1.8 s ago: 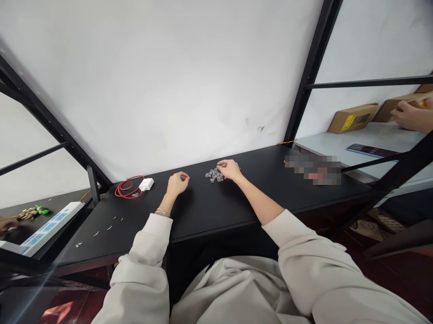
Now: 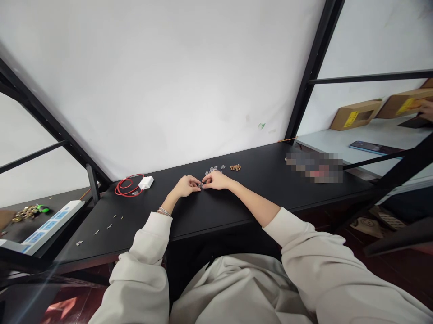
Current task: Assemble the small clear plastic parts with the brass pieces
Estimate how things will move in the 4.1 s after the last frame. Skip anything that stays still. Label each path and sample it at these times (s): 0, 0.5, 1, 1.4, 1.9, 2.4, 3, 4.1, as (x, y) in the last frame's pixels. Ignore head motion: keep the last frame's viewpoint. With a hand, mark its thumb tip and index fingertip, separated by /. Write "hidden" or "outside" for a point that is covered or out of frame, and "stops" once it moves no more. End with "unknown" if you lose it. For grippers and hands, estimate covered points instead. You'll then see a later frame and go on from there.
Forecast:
small clear plastic part assembly: (202, 185) (202, 183) (199, 176) stops
left hand: (200, 190)/(200, 184) (202, 186)/(200, 181) (201, 180)/(198, 173) (201, 180)/(199, 172) (201, 180)/(199, 173) (201, 179)/(198, 172) (200, 179)/(197, 172) (203, 181)/(198, 175)
right hand: (204, 188)/(202, 185) (204, 188)/(203, 183) (201, 179)/(200, 174) (200, 179)/(198, 173) (198, 182)/(199, 175) (199, 183)/(199, 175) (201, 179)/(201, 172) (200, 181)/(203, 174)

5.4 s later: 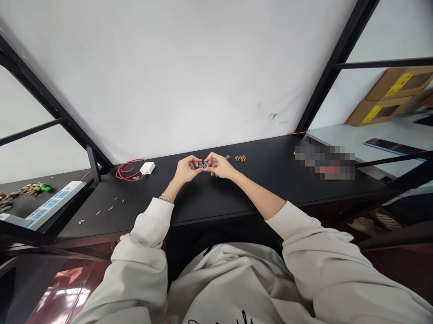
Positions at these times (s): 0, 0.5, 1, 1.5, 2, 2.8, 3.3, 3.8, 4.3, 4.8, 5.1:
left hand: (205, 169)/(201, 163) (204, 164)/(203, 162) (204, 162)/(202, 164) (204, 164)/(202, 165) (204, 163)/(202, 165) (201, 162)/(200, 162) (208, 172)/(207, 170) (208, 169)/(207, 167) (207, 164)/(203, 165) (206, 160)/(204, 164) (207, 160)/(204, 163)
right hand: (203, 170)/(207, 163) (203, 168)/(206, 161) (200, 165)/(205, 167) (203, 166)/(206, 168) (204, 164)/(207, 170) (206, 160)/(210, 164) stops

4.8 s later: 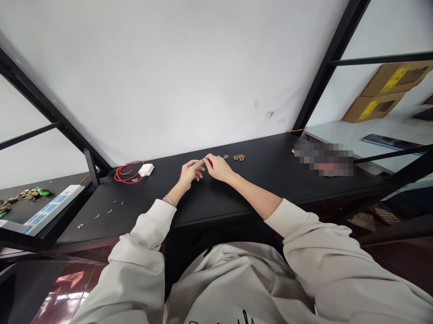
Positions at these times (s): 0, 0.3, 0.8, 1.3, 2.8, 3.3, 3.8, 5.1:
right hand: (204, 160)/(206, 164) (206, 159)/(207, 164) (218, 148)/(218, 154) (226, 151)/(225, 149) (244, 153)/(247, 155) (242, 157)/(244, 157) (246, 152)/(246, 152) (247, 155)/(248, 152)

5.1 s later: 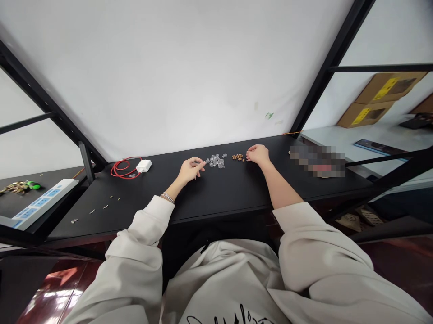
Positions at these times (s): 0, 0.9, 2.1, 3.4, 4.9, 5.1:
right hand: (245, 154)/(246, 152) (245, 159)/(243, 157) (222, 159)/(225, 156) (208, 164)/(209, 166) (207, 166)/(207, 162) (210, 166)/(204, 161)

